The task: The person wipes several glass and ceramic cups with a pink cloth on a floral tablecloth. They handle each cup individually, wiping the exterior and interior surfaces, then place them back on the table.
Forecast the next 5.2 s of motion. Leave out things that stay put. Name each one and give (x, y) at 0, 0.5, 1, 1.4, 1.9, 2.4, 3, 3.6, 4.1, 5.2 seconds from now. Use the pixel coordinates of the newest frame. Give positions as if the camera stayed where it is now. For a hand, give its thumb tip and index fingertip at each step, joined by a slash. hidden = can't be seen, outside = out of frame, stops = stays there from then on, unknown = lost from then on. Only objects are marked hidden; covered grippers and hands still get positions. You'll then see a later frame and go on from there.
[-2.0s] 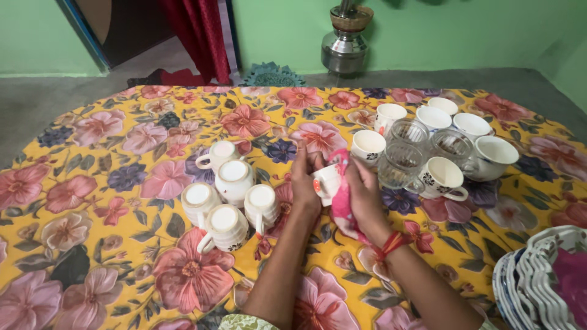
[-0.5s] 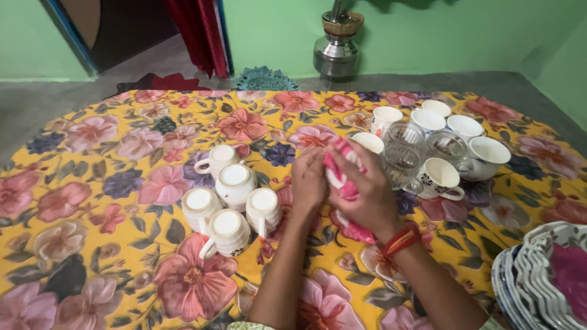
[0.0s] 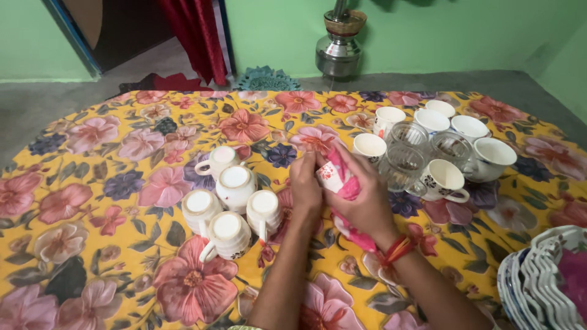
pink patterned cloth: (349, 191) (340, 195) (338, 202) (343, 215) (335, 211) (337, 212) (342, 213) (338, 214) (334, 215) (338, 223)
left hand: (308, 148)/(321, 168) (279, 156)/(310, 163) (297, 143)/(320, 169) (302, 147)/(333, 168) (281, 154)/(317, 169) (299, 148)/(326, 157) (307, 149)/(321, 175) (301, 148)/(321, 173) (295, 149)/(314, 172) (284, 151)/(314, 171)
right hand: (328, 190)/(337, 143) (322, 195)/(327, 150) (324, 191)/(316, 158) (334, 182)/(332, 148) (331, 178)/(340, 149) (325, 190)/(335, 146) (333, 178)/(339, 148) (330, 174)/(339, 146) (333, 180)/(337, 161) (335, 181)/(337, 160)

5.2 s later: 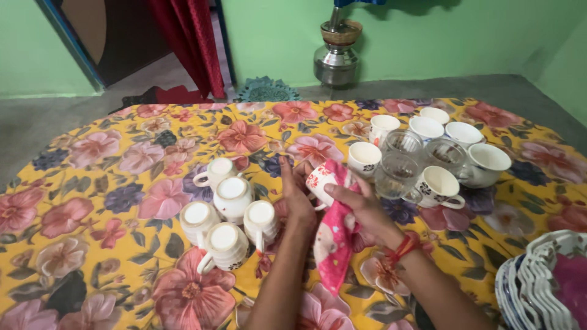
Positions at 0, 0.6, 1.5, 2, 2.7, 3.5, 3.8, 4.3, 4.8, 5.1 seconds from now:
white floral ceramic cup: (322, 184) (327, 181) (332, 181) (330, 179) (325, 178) (334, 189) (327, 177) (320, 172) (327, 172) (317, 163)
pink patterned cloth: (335, 229) (330, 214) (335, 228) (336, 226) (339, 229) (340, 228) (347, 227) (328, 225) (340, 222) (329, 230)
left hand: (280, 158)/(310, 178) (317, 158)/(325, 181) (313, 158)/(326, 171) (307, 158)/(323, 167) (297, 159)/(316, 165) (323, 163)/(333, 185) (302, 162)/(323, 166) (302, 163)/(325, 158) (302, 160)/(328, 158) (292, 162)/(317, 167)
right hand: (331, 187)/(334, 166) (328, 198)/(328, 152) (323, 199)/(334, 163) (348, 179)/(337, 192) (347, 173)/(344, 165) (357, 171)/(340, 166) (365, 171)/(351, 171) (329, 185)/(346, 150) (350, 171)/(343, 163) (326, 186)/(337, 164)

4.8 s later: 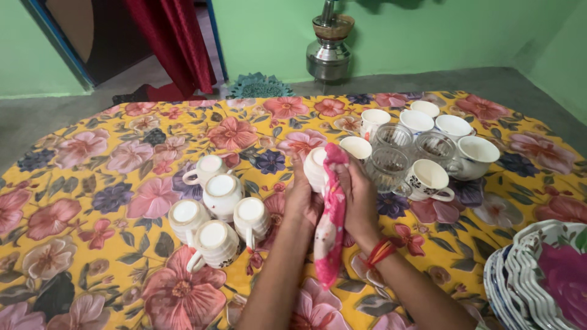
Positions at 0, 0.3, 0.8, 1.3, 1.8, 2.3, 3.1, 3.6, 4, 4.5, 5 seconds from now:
white floral ceramic cup: (317, 169) (307, 160) (323, 165) (327, 171) (319, 171) (326, 168) (312, 174) (316, 178) (312, 178) (325, 168) (321, 176)
pink patterned cloth: (331, 218) (319, 227) (336, 220) (340, 217) (347, 207) (326, 222) (322, 226) (323, 230) (321, 236) (332, 216) (328, 221)
left hand: (293, 157)/(319, 155) (283, 159)/(309, 164) (313, 154)/(323, 180) (328, 162)/(304, 174) (298, 157)/(313, 153) (307, 157)/(321, 154) (286, 153)/(313, 148) (300, 167)/(311, 157) (294, 168)/(310, 152) (308, 159)/(314, 156) (309, 156)/(321, 164)
right hand: (339, 167)/(334, 159) (316, 182)/(327, 160) (342, 169)/(348, 162) (354, 164)/(353, 175) (374, 160)/(360, 156) (341, 177)/(342, 154) (337, 183)/(338, 166) (335, 182)/(331, 169) (326, 186)/(321, 188) (347, 175)/(350, 160) (341, 184)/(339, 162)

